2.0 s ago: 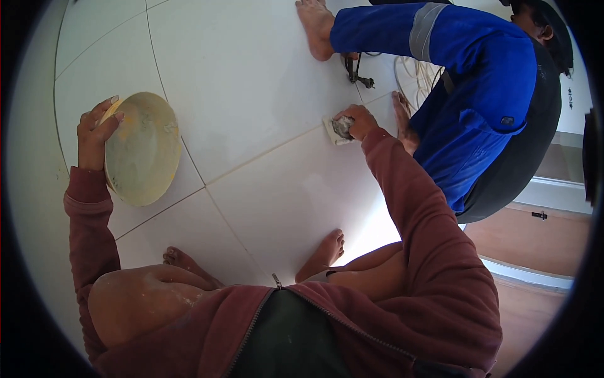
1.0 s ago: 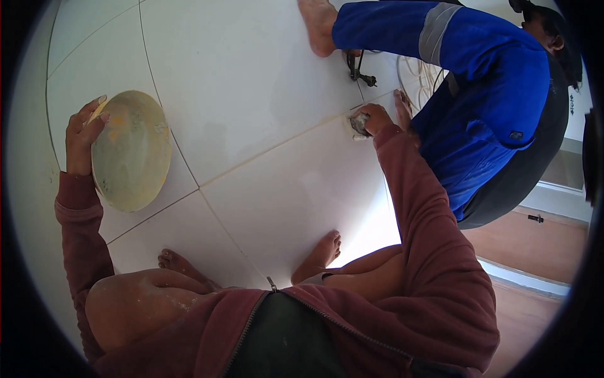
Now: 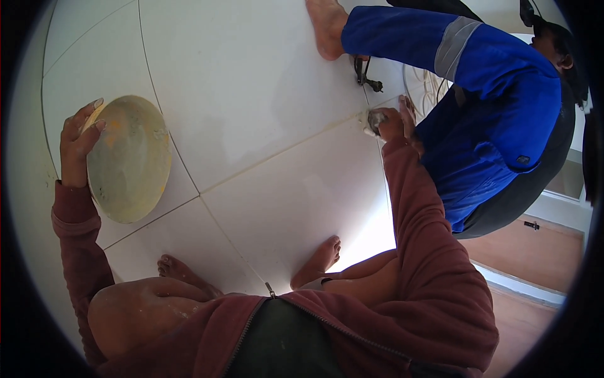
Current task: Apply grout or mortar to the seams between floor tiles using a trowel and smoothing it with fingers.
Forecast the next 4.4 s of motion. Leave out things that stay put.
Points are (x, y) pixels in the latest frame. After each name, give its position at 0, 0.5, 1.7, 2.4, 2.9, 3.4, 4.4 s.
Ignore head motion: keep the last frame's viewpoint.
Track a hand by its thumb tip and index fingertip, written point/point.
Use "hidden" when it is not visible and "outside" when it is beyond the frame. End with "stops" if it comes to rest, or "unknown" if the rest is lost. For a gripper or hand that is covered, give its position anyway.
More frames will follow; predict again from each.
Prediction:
grout-covered trowel: (374, 123) (376, 125) (372, 123) (340, 135) (271, 152) (370, 119) (356, 143)
right hand: (381, 125)/(374, 115) (384, 126)/(377, 117) (382, 124)/(375, 116) (351, 132)/(340, 124) (290, 155)/(266, 138) (380, 117)/(375, 110) (365, 135)/(351, 127)

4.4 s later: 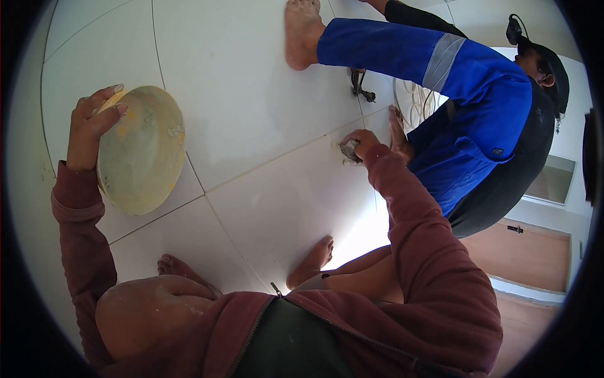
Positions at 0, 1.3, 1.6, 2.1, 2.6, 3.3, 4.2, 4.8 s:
yellow plastic grout tub: (141, 149) (140, 148) (141, 150) (144, 146) (142, 146) (147, 154) (134, 161) (112, 151)
grout-covered trowel: (349, 150) (368, 148) (364, 132) (326, 175) (262, 181) (217, 172) (156, 211) (247, 164)
left hand: (117, 107)/(117, 90) (112, 112)/(115, 95) (113, 113)/(114, 95) (128, 99)/(131, 85) (118, 111)/(122, 94) (130, 119)/(125, 104) (114, 171)/(94, 143) (84, 125)/(81, 110)
right hand: (358, 143)/(345, 135) (370, 139)/(366, 132) (374, 125)/(368, 120) (341, 164)/(325, 155) (276, 186)/(249, 176) (228, 168)/(205, 141) (153, 194)/(153, 195) (260, 162)/(235, 146)

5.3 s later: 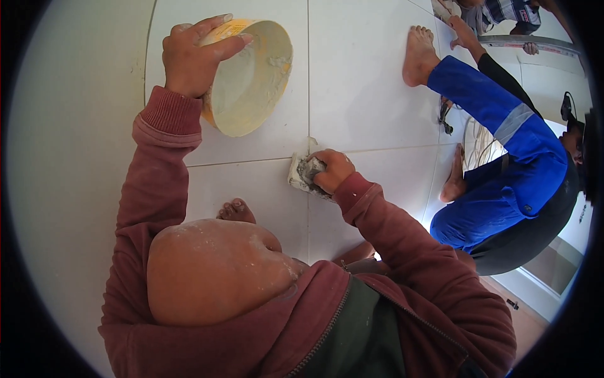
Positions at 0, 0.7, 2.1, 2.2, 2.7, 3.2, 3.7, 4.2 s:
grout-covered trowel: (308, 175) (307, 170) (346, 164) (331, 163) (305, 148) (323, 119) (366, 173) (312, 137)
left hand: (247, 42)/(228, 22) (251, 43)/(234, 21) (246, 46)/(229, 23) (248, 43)/(232, 20) (247, 42)/(232, 21) (241, 40)/(227, 20) (233, 34)/(222, 18) (244, 38)/(230, 20)
right hand: (321, 170)/(317, 158) (320, 177)/(318, 161) (346, 164)/(344, 151) (337, 164)/(337, 149) (312, 152)/(312, 137) (328, 123)/(323, 113) (369, 177)/(363, 156) (317, 142)/(317, 127)

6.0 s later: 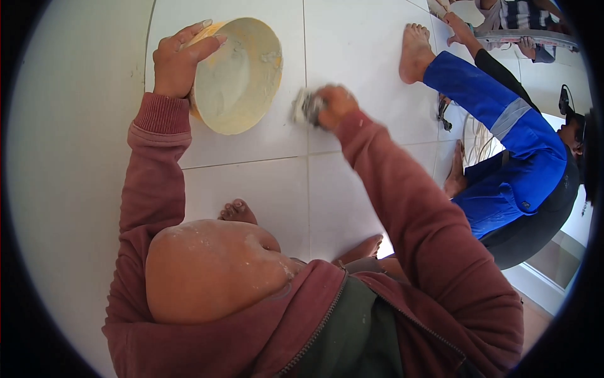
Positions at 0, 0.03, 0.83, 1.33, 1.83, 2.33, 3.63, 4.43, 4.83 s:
yellow plastic grout tub: (236, 76) (232, 79) (231, 77) (239, 83) (236, 82) (221, 78) (220, 74) (223, 73) (219, 78)
grout-covered trowel: (308, 109) (304, 120) (306, 125) (280, 114) (225, 128) (336, 117) (324, 60) (323, 67) (317, 131)
left hand: (219, 40)/(212, 28) (217, 40)/(211, 28) (215, 37)/(208, 26) (228, 47)/(218, 31) (214, 63)/(205, 38) (201, 44)/(194, 32) (203, 40)/(196, 32) (206, 38)/(196, 31) (202, 42)/(195, 33)
right hand: (322, 109)/(317, 98) (323, 117)/(316, 107) (319, 122)/(313, 112) (291, 108)/(274, 87) (228, 108)/(225, 108) (348, 107)/(327, 102) (317, 47)/(326, 45) (315, 58)/(324, 47) (315, 121)/(315, 99)

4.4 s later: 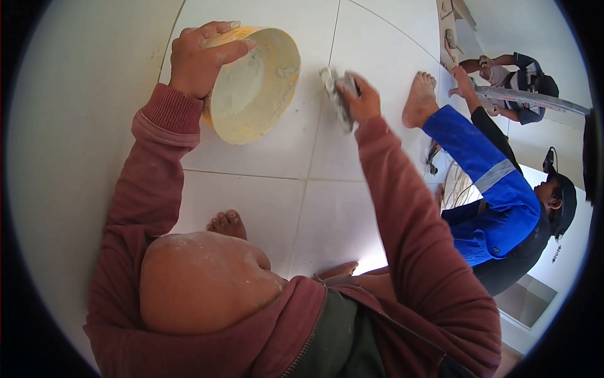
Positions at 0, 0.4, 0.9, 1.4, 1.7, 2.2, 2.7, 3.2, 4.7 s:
yellow plastic grout tub: (251, 85) (245, 88) (248, 87) (248, 85) (251, 83) (244, 86) (259, 84) (250, 85) (274, 61)
grout-covered trowel: (338, 98) (319, 158) (334, 122) (313, 138) (318, 131) (298, 169) (311, 146) (342, 80) (348, 55)
left hand: (245, 45)/(232, 33) (241, 48)/(231, 35) (243, 46)/(231, 33) (238, 44)/(231, 34) (243, 42)/(234, 31) (234, 42)/(228, 31) (257, 48)/(239, 32) (244, 48)/(229, 35) (280, 60)/(267, 24)
right hand: (333, 88)/(342, 78) (320, 148)/(323, 127) (332, 115)/(337, 98) (321, 136)/(331, 131) (312, 128)/(323, 108) (298, 160)/(305, 132) (314, 140)/(303, 128) (356, 83)/(339, 71) (361, 53)/(346, 50)

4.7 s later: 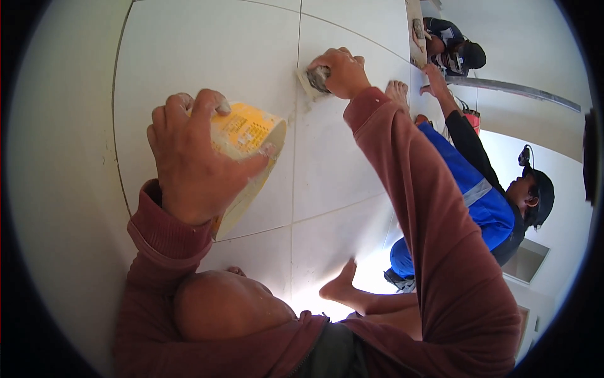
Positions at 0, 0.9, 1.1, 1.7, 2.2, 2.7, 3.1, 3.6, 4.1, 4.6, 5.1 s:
yellow plastic grout tub: (243, 161) (229, 176) (232, 179) (234, 182) (234, 183) (234, 181) (231, 177) (231, 177) (238, 174) stops
grout-covered trowel: (315, 81) (325, 113) (311, 79) (322, 62) (325, 105) (309, 58) (327, 81) (322, 55) (314, 39) (317, 69) (324, 59)
left hand: (248, 151)/(222, 112) (220, 167)/(183, 138) (227, 184)/(188, 155) (239, 197)/(202, 168) (233, 192)/(196, 163) (231, 190)/(193, 160) (224, 186)/(186, 158) (229, 189)/(191, 160) (237, 193)/(200, 162) stops
right hand: (330, 78)/(313, 76) (333, 105)/(317, 104) (326, 71)/(310, 71) (334, 55)/(315, 52) (337, 98)/(318, 98) (322, 57)/(305, 52) (336, 83)/(320, 78) (330, 40)/(310, 36) (326, 36)/(310, 28) (329, 58)/(312, 51) (333, 54)/(314, 48)

